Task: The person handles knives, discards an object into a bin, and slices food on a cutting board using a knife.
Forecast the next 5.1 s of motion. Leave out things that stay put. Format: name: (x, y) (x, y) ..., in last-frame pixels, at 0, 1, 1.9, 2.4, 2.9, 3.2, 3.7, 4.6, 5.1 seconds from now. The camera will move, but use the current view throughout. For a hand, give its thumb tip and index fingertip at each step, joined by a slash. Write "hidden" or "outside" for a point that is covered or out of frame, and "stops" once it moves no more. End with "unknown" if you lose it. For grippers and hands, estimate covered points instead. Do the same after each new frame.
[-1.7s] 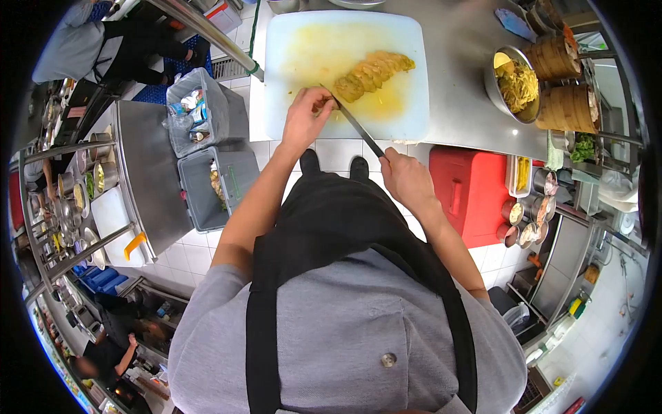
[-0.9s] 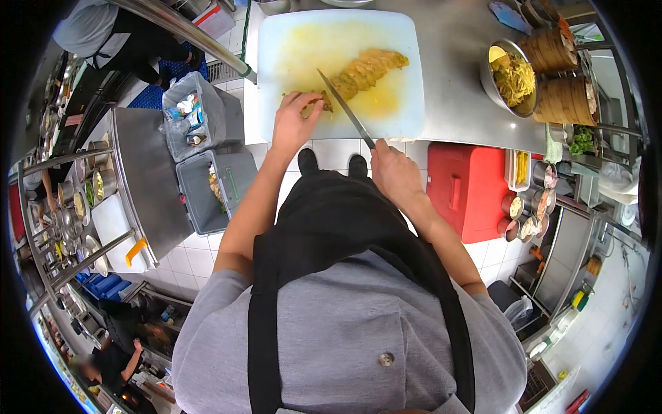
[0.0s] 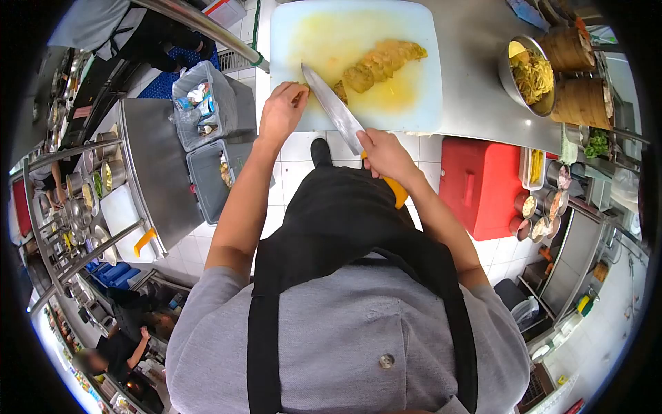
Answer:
chef's knife with yellow handle: (351, 130) (356, 140) (358, 135) (360, 135) (411, 133) (423, 133) (354, 130) (347, 137) (355, 148)
left hand: (305, 95)/(305, 89) (303, 94)/(302, 89) (299, 97)/(298, 91) (301, 96)/(300, 89) (323, 88)/(319, 83) (348, 75)/(342, 72) (298, 98)/(297, 91) stops
right hand: (360, 135)/(367, 152) (364, 141)/(371, 160) (372, 141)/(379, 157) (372, 144)/(380, 157) (419, 150)/(420, 167) (430, 152)/(429, 171) (365, 137)/(370, 153) (357, 142)/(363, 160) (363, 151)/(372, 169)

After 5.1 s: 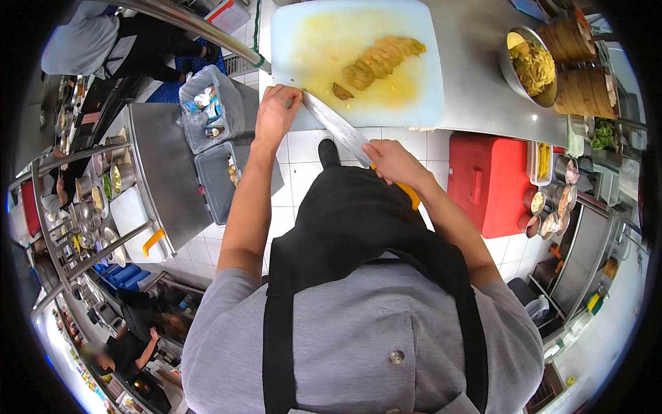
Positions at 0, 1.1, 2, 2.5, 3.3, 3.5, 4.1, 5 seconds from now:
chef's knife with yellow handle: (357, 144) (386, 134) (393, 121) (376, 118) (363, 110) (375, 126) (384, 116) (415, 136)
chunk of pickled green vegetable: (292, 101) hidden (323, 101) (328, 101) (330, 101) (329, 102) (336, 98) (345, 91)
left hand: (297, 98)/(297, 94) (325, 83)/(321, 74) (337, 99)/(327, 87) (338, 98)/(338, 90) (339, 98)/(338, 90) (336, 99)/(335, 91) (331, 89)/(337, 83) (351, 70)/(349, 69)
right hand: (365, 147)/(375, 165) (400, 143)/(410, 162) (417, 150)/(423, 148) (401, 152)/(406, 149) (388, 139)/(387, 132) (399, 153)/(402, 150) (401, 134)/(406, 124) (431, 167)/(440, 166)

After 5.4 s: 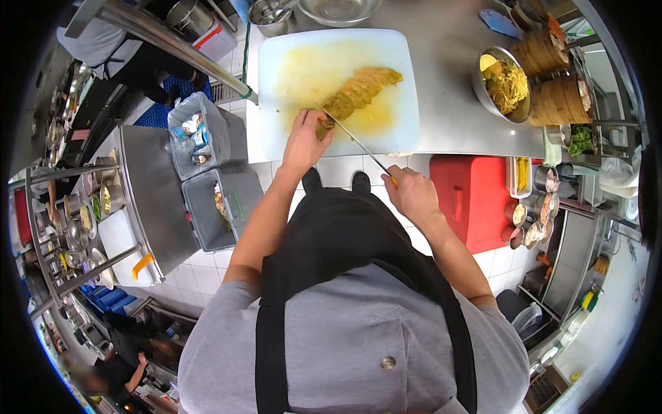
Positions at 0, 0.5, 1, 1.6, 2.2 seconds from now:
chef's knife with yellow handle: (370, 154) (370, 156) (380, 156) (370, 158) (367, 170)
chunk of pickled green vegetable: (322, 127) (315, 131) (314, 131) (312, 131) (308, 134)
left hand: (328, 130)/(322, 121) (323, 132)/(317, 122) (317, 120)/(320, 111) (320, 130)/(317, 121) (318, 134)/(318, 127)
right hand: (386, 179)/(395, 178) (384, 179)/(393, 178) (396, 181)/(405, 176) (389, 182)/(396, 183) (379, 195)/(380, 189)

